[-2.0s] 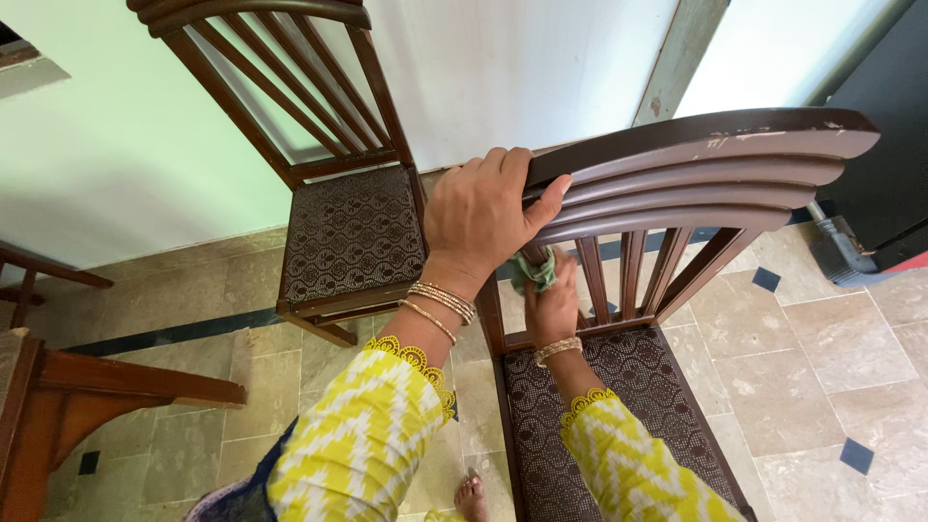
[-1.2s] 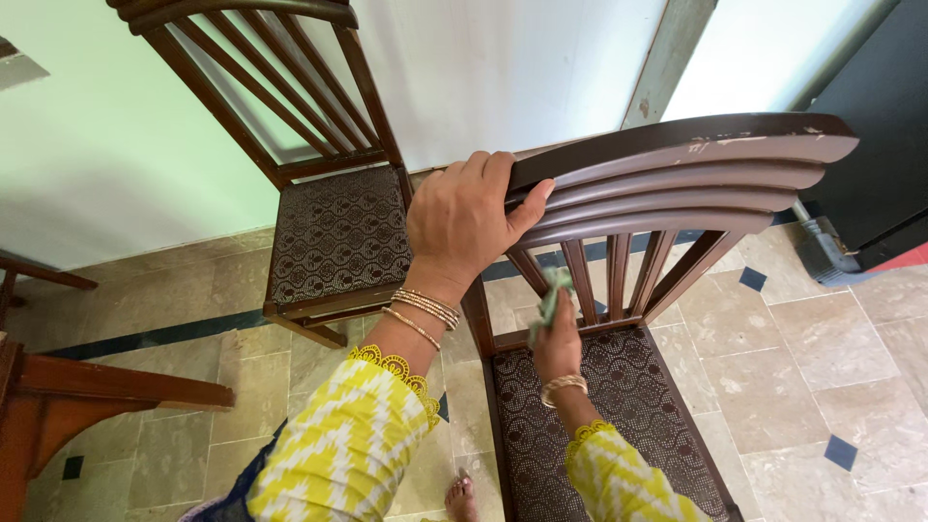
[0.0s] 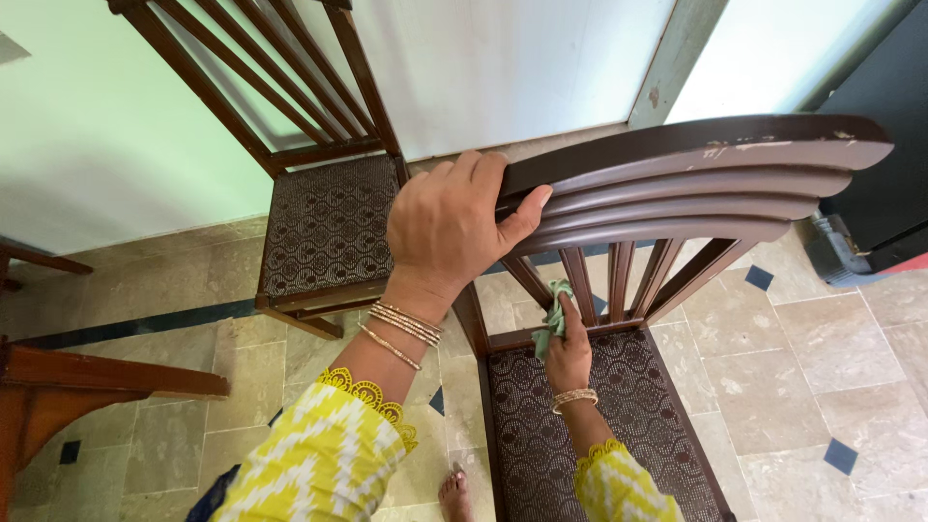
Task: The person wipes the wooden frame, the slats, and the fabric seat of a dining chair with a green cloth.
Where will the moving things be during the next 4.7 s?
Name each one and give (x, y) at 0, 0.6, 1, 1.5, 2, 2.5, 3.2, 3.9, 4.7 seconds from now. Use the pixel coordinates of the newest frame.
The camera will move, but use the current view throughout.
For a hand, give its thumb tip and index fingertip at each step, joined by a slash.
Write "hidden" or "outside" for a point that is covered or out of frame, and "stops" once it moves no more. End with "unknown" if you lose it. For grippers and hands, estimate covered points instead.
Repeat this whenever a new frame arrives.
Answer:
green cloth: (552, 318) (570, 344) (533, 307) (558, 322) (540, 285) (538, 282) (538, 265) (518, 306) (517, 310)
left hand: (550, 189)/(490, 185) (551, 184)/(484, 175) (549, 196)/(491, 187) (550, 193)/(491, 185) (552, 191)/(493, 182) (548, 194)/(488, 194) (533, 194)/(531, 177) stops
right hand: (560, 335)/(563, 296) (567, 362)/(582, 328) (566, 305)/(551, 297) (583, 317)/(571, 307) (575, 294)/(551, 276) (562, 288)/(541, 267) (504, 307)/(534, 279) (448, 307)/(481, 294) (448, 307)/(489, 302)

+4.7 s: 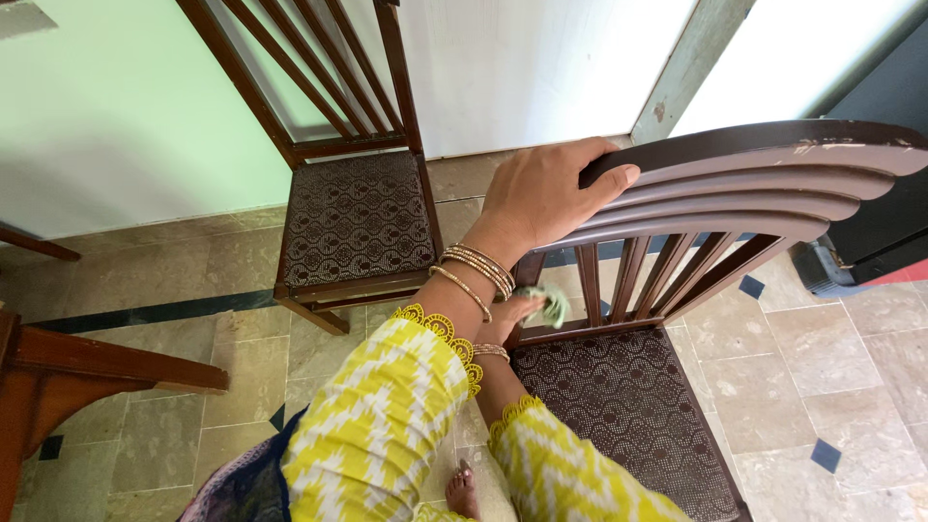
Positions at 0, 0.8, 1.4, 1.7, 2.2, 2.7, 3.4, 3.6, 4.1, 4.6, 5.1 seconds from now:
green cloth: (548, 303) (541, 303) (520, 324) (526, 304) (527, 337) (537, 326) (551, 322) (572, 321) (522, 341) (536, 307) (559, 274)
left hand: (637, 176)/(616, 161) (633, 170)/(609, 157) (647, 170)/(619, 154) (630, 177)/(602, 160) (650, 173)/(615, 164) (648, 173)/(599, 148) (644, 172)/(600, 137) (639, 171)/(596, 137) (644, 175)/(596, 145) (648, 174)/(597, 156) (629, 170)/(586, 156)
right hand: (480, 299)/(520, 294) (521, 288)/(509, 283) (578, 311)/(535, 314) (574, 300)/(544, 302) (531, 339)/(534, 329) (566, 376)/(537, 339) (583, 372)/(566, 324) (573, 363)/(566, 331) (526, 343)/(527, 312) (539, 307)/(545, 264) (576, 248)/(566, 240)

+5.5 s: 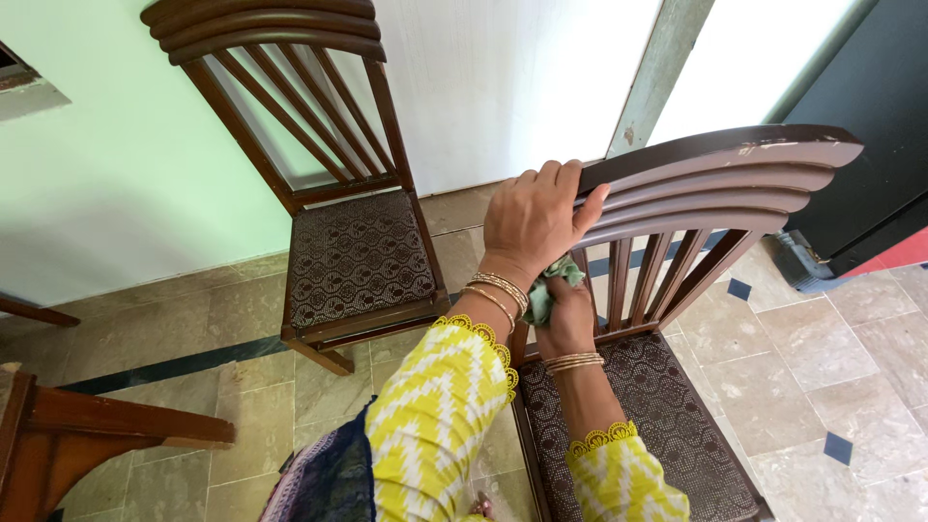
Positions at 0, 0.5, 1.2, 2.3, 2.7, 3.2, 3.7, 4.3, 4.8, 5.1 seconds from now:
green cloth: (551, 284) (577, 277) (570, 334) (560, 295) (545, 270) (572, 304) (562, 298) (557, 270) (574, 295) (566, 281)
left hand: (604, 185)/(568, 176) (601, 188)/(570, 175) (580, 234)/(560, 190) (564, 297)/(538, 282) (554, 273)/(510, 264) (573, 304)/(538, 283) (579, 310)/(548, 294) (575, 273)/(531, 262) (577, 290)/(569, 283) (576, 290)/(538, 273)
right hand: (550, 275)/(541, 264) (556, 297)/(550, 264) (602, 318)/(591, 322) (592, 213)/(601, 161) (586, 211)/(596, 159) (595, 208)/(610, 152) stops

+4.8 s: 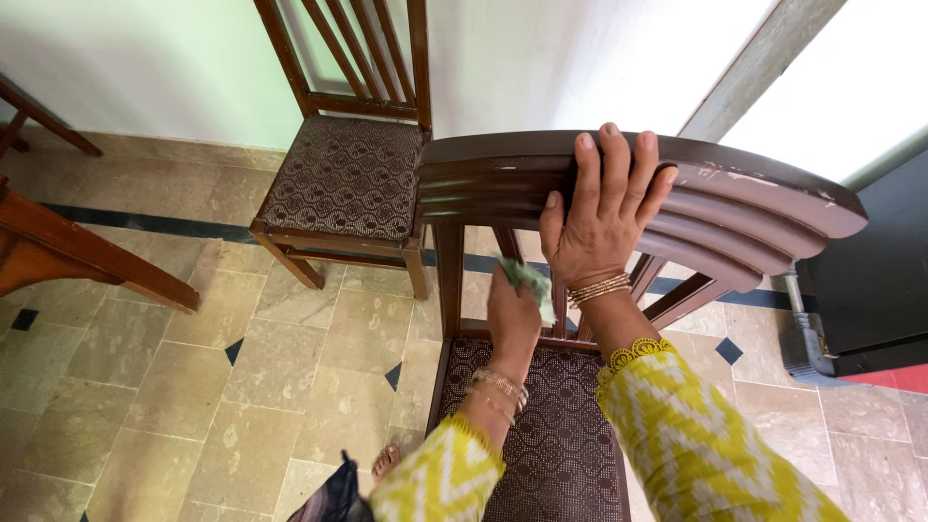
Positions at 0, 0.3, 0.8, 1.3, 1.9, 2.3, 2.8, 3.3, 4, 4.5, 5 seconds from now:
green cloth: (528, 283) (517, 262) (466, 158) (669, 174) (629, 172) (514, 172) (661, 162) (450, 173) (459, 170) (474, 191) (466, 197)
left hand: (532, 278)/(530, 270) (522, 274)/(495, 243) (514, 200)/(522, 142) (673, 202)/(741, 150) (653, 200)/(685, 142) (528, 184)/(556, 129) (702, 192)/(724, 140) (472, 178)/(475, 127) (431, 141)/(473, 174) (446, 151)/(486, 163) (449, 163)/(487, 176)
right hand: (558, 195)/(587, 139) (557, 192)/(585, 137) (724, 179)/(758, 152) (767, 185)/(756, 155) (782, 188)/(749, 164) (777, 184)/(756, 159) (788, 188)/(755, 157) (760, 181)/(753, 166) (486, 146)/(505, 143) (497, 148)/(512, 146) (499, 154)/(512, 152)

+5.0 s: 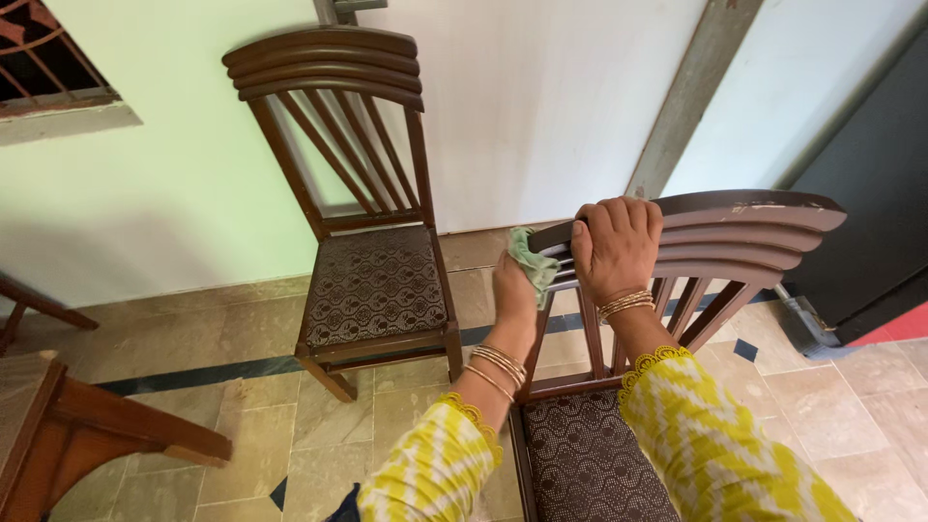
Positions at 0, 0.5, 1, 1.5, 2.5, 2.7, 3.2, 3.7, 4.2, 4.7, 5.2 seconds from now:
green cloth: (532, 264) (543, 283) (590, 242) (603, 237) (711, 204) (668, 207) (796, 206) (708, 210) (792, 213) (685, 233) (770, 230)
left hand: (512, 240)/(542, 241) (536, 302)/(526, 255) (628, 254)/(610, 200) (616, 245)/(605, 206) (576, 196)/(563, 216) (573, 195)/(563, 225) stops
right hand: (578, 221)/(582, 217) (578, 221)/(583, 215) (743, 205)/(731, 179) (741, 207)/(736, 179) (647, 219)/(647, 196) (609, 235)/(606, 205) (794, 179)/(776, 196) (691, 196)/(688, 194) (840, 205)/(852, 189) (692, 218)/(742, 214) (750, 236)/(797, 221)

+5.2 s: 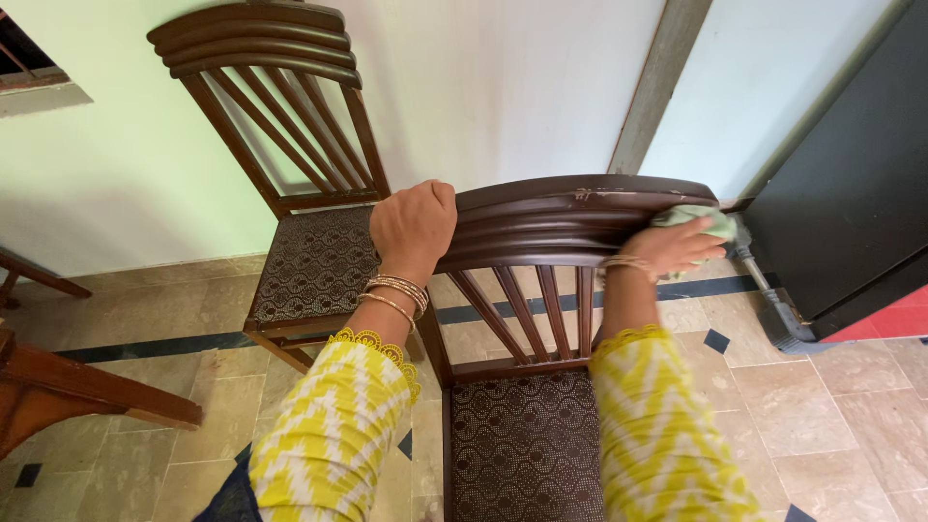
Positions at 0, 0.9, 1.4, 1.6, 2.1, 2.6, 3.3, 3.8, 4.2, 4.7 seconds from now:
green cloth: (693, 223) (676, 254) (566, 259) (640, 263) (545, 238) (649, 224) (577, 191) (666, 188) (510, 194) (672, 195)
right hand: (674, 228)/(719, 215) (639, 266)/(668, 241) (558, 257)/(608, 249) (622, 283)/(664, 253) (514, 230)/(579, 213) (638, 213)/(693, 186) (545, 181)/(561, 179) (651, 164)/(647, 185) (467, 190)/(481, 193) (694, 168)/(683, 186)

